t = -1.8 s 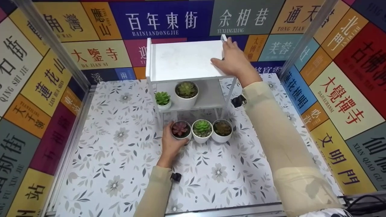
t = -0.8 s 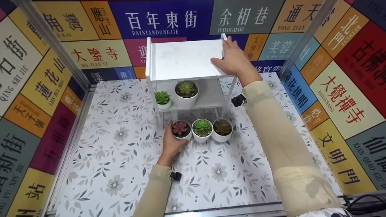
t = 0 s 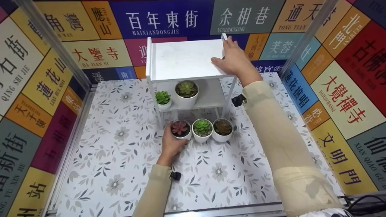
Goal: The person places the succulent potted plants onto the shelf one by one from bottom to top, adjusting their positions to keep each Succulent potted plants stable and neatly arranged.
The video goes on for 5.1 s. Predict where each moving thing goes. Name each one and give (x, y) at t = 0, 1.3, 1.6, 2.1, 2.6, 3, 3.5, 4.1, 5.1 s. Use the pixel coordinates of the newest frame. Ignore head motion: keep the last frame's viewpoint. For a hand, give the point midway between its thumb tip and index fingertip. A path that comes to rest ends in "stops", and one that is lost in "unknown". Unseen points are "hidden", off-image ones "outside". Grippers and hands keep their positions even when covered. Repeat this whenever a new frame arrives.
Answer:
red succulent in white pot: (180, 130) (179, 128) (180, 127) (183, 126) (188, 123) (190, 121) (195, 118) (198, 114) (205, 108)
left hand: (184, 128) (182, 125) (182, 124) (186, 123) (191, 121) (193, 119) (198, 116) (202, 112) (210, 106)

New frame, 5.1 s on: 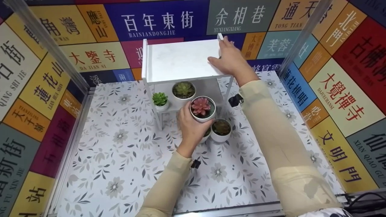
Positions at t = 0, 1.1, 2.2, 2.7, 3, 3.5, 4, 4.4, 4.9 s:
red succulent in white pot: (203, 109) (209, 105) (210, 103) (209, 102) (209, 102) (209, 101) (208, 100) (208, 97) (209, 94)

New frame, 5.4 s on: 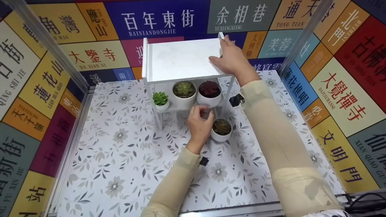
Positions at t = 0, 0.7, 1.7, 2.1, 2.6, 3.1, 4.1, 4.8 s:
left hand: (213, 108) (208, 113) (202, 120) (202, 121) (202, 123) (202, 126) stops

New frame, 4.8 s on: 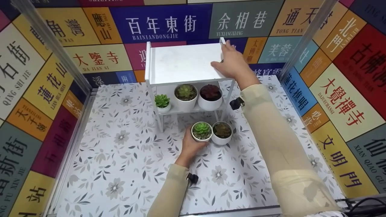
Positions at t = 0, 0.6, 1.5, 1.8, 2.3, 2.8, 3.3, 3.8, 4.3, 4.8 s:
bright green succulent in white pot with pebbles: (201, 132) (201, 132) (196, 133) (196, 133) (195, 132) (193, 130) (190, 128) (185, 125) (182, 124) (178, 119)
left hand: (205, 131) (206, 131) (202, 132) (202, 132) (199, 131) (197, 128) (194, 127) (190, 124) (187, 123) (184, 118)

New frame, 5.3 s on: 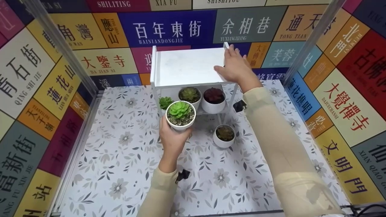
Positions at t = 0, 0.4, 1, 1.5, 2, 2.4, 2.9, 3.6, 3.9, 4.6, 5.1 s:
bright green succulent in white pot with pebbles: (180, 116) (180, 109) (179, 105) (176, 100) (172, 92) (169, 85) (168, 79) (170, 74) (171, 72) (172, 67) (172, 63)
left hand: (186, 116) (185, 109) (183, 104) (182, 99) (178, 92) (176, 85) (175, 79) (176, 73) (175, 72) (172, 70) (172, 71)

